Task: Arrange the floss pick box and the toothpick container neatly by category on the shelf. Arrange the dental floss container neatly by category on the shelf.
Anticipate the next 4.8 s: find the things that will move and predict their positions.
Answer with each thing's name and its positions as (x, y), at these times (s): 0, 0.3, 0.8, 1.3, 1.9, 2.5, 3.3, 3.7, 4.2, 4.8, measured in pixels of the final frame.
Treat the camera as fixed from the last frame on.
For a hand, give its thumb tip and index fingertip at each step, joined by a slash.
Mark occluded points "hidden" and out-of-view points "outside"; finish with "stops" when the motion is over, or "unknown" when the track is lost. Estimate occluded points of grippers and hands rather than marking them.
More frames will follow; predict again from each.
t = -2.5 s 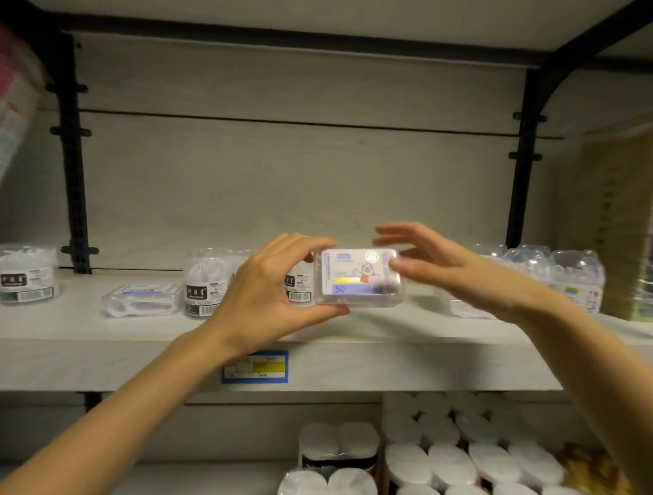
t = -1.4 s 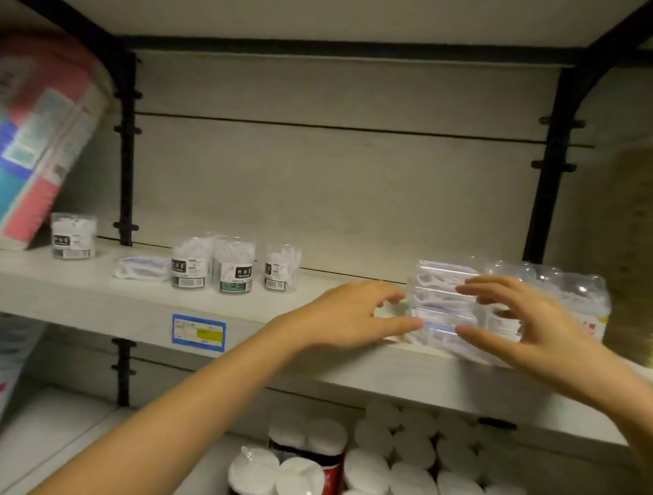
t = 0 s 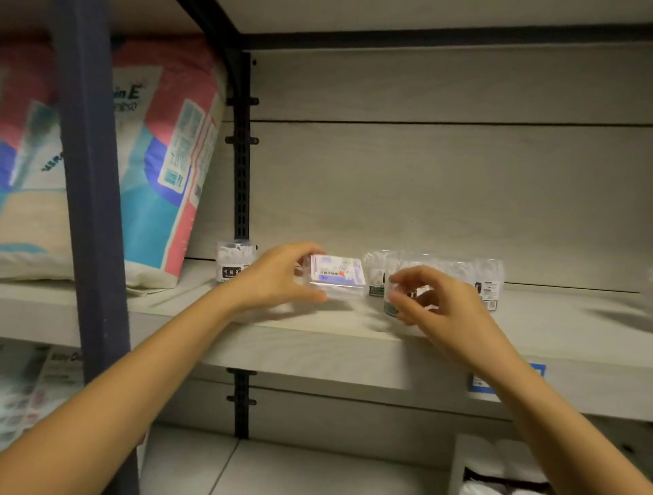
clear floss pick box with purple label: (337, 276) (356, 300) (416, 316) outside outside outside stops
round clear dental floss container: (406, 286) (406, 286) (406, 286) (406, 286) (406, 286) (406, 286) (406, 286) (450, 291) (475, 277) (356, 283)
left hand: (328, 298)/(332, 260) (340, 324)/(346, 253) (411, 367)/(395, 271) outside outside outside (393, 277)/(392, 273) (399, 275)/(388, 248) (500, 333)/(481, 209) (378, 325)/(361, 243)
right hand: (390, 293)/(386, 283) (397, 280)/(376, 258) (431, 355)/(436, 269) outside outside outside (459, 256)/(463, 235) (442, 266)/(448, 250) (471, 244)/(473, 240) (425, 222)/(429, 230)

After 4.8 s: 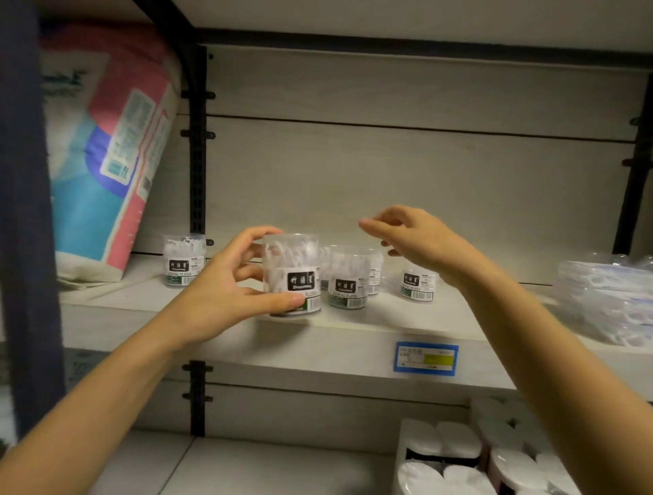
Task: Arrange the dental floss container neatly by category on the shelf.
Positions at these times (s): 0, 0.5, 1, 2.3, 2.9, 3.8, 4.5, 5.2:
round clear dental floss container: (292, 274) (255, 277) (267, 272) (134, 263) (153, 268) (167, 266) stops
round clear dental floss container: (348, 279) (345, 273) (345, 278) (227, 265) (224, 270) stops
round clear dental floss container: (329, 267) (329, 267) (329, 267) (329, 267) (329, 267) (329, 267) (329, 268) (323, 245)
round clear dental floss container: (371, 270) (371, 270) (371, 270) (371, 270) (371, 270) (371, 270) (362, 271) (376, 252)
left hand: (299, 309)/(294, 235) (261, 308)/(258, 234) (267, 304)/(271, 233) (139, 284)/(135, 215) (155, 280)/(156, 227) (186, 265)/(196, 257) (343, 246)/(321, 235) (325, 224)/(326, 231)
right hand: (357, 216)/(366, 226) (334, 254)/(357, 240) (346, 258)/(342, 244) (210, 253)/(243, 237) (136, 250)/(158, 227) (232, 267)/(233, 270) (358, 255)/(372, 238) (384, 234)/(367, 214)

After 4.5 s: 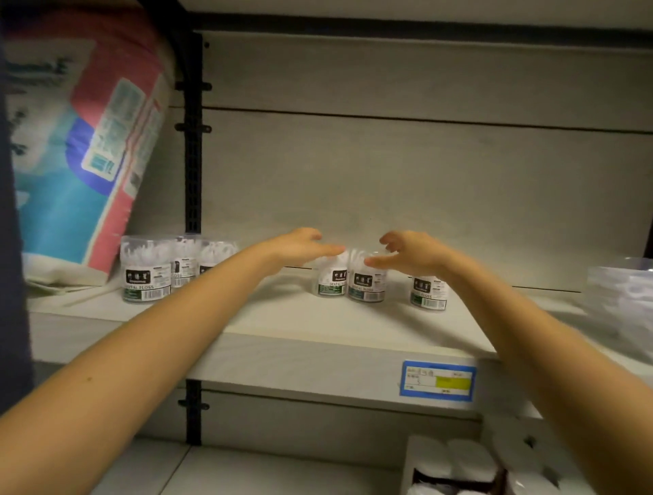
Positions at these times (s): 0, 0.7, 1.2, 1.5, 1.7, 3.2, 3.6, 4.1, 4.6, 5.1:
round clear dental floss container: (331, 272) (323, 248) (291, 294) (156, 244) (86, 227) (120, 271) (114, 274) (119, 280) stops
round clear dental floss container: (367, 276) (382, 256) (364, 307) (288, 267) (245, 263) (199, 277) stops
round clear dental floss container: (430, 290) (430, 290) (430, 290) (430, 290) (430, 290) (430, 290) (430, 290) (431, 287) (432, 285) (454, 270)
left hand: (346, 248)/(323, 236) (324, 225)/(327, 232) (288, 265)/(307, 268) (140, 216)/(177, 206) (73, 204)/(117, 186) (113, 242)/(128, 225) (111, 260)/(130, 221) (289, 285)/(308, 299) (395, 255)/(409, 243) (441, 314)/(458, 222)
right hand: (363, 258)/(378, 240) (392, 237)/(372, 213) (383, 283)/(355, 256) (304, 264)/(288, 217) (221, 235)/(239, 205) (105, 259)/(133, 223) (103, 257)/(128, 218) (358, 302)/(350, 307) (420, 266)/(446, 251) (477, 255)/(446, 251)

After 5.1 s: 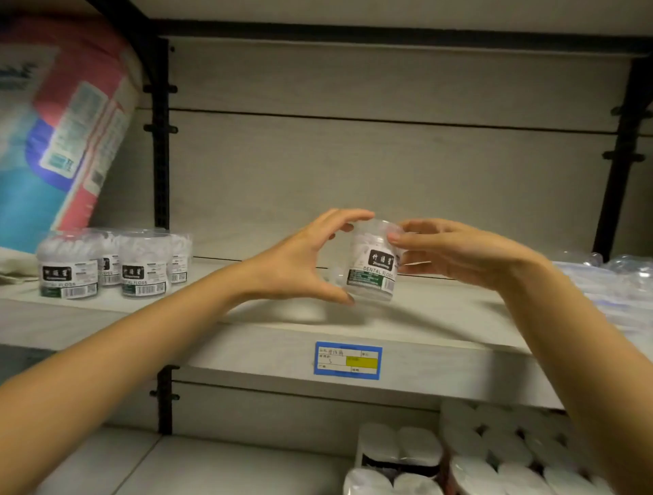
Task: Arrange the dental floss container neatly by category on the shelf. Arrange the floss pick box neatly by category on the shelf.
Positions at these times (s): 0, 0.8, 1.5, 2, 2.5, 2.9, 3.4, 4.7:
clear floss pick box with purple label: (338, 278) (338, 278) (338, 278) (338, 278) (338, 278) (338, 278) (344, 267) (506, 345)
round clear dental floss container: (374, 260) (214, 240) (103, 266) (111, 272) (111, 267) (111, 267) (111, 267) hidden
left hand: (357, 300)/(376, 215) (167, 204)/(197, 195) (33, 226)/(85, 224) (45, 239)/(92, 234) (180, 263)/(202, 270) (304, 253)/(318, 247) (310, 278)/(316, 236) (527, 397)/(484, 300)
right hand: (387, 245)/(374, 243) (198, 212)/(221, 180) (71, 240)/(118, 215) (76, 248)/(120, 225) (222, 286)/(210, 287) (335, 256)/(364, 263) (336, 255)/(348, 269) (531, 389)/(531, 291)

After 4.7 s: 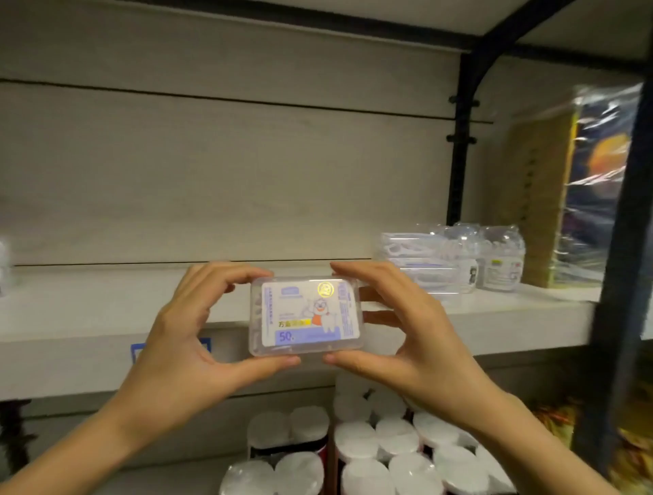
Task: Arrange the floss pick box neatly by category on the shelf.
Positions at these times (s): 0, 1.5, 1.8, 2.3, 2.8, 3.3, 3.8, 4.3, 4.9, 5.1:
clear floss pick box with purple label: (428, 277) (428, 277) (428, 277) (425, 273) (433, 257) (430, 263) (410, 240) (373, 257) (83, 263) outside
clear floss pick box with purple label: (305, 315) (426, 248) (426, 248) (429, 246) (435, 228) (432, 237) (466, 229) (481, 250) (231, 251) (138, 269)
left hand: (299, 363)/(281, 274) (410, 247)/(383, 243) (383, 241)/(385, 256) (403, 240)/(411, 253) (419, 237)/(419, 234) (427, 277)/(417, 224) (416, 272)/(408, 215) (385, 297)/(362, 227) (43, 323)/(23, 243) outside
right hand: (322, 353)/(328, 259) (475, 238)/(453, 236) (482, 236)/(454, 251) (475, 236)/(438, 247) (459, 224)/(454, 223) (469, 241)/(448, 213) (510, 243)/(477, 214) (561, 281)/(485, 228) (237, 274)/(258, 229) (125, 271)/(154, 240)

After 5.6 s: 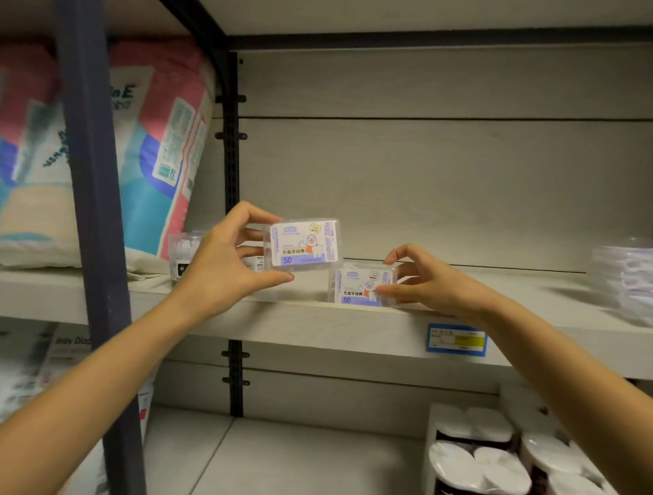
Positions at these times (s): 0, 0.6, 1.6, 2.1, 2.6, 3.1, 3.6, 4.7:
clear floss pick box with purple label: (639, 310) (639, 310) (639, 310) (639, 310) (639, 310) (639, 310) outside (344, 277)
clear floss pick box with purple label: (303, 244) (320, 258) (360, 277) (350, 274) (347, 271) (347, 271) (347, 271) hidden
clear floss pick box with purple label: (364, 285) (359, 273) (411, 277) (403, 274) (376, 272) (376, 272) (376, 272) hidden
left hand: (295, 276)/(281, 224) (312, 285)/(301, 238) (374, 250)/(399, 248) (384, 241)/(396, 250) (490, 262)/(510, 283) (632, 282)/(624, 307) outside/(628, 260) (318, 271)/(331, 254)
right hand: (376, 290)/(381, 267) (367, 263)/(371, 248) (430, 274)/(426, 261) (421, 272)/(419, 256) (600, 289)/(594, 291) outside outside (368, 273)/(367, 255)

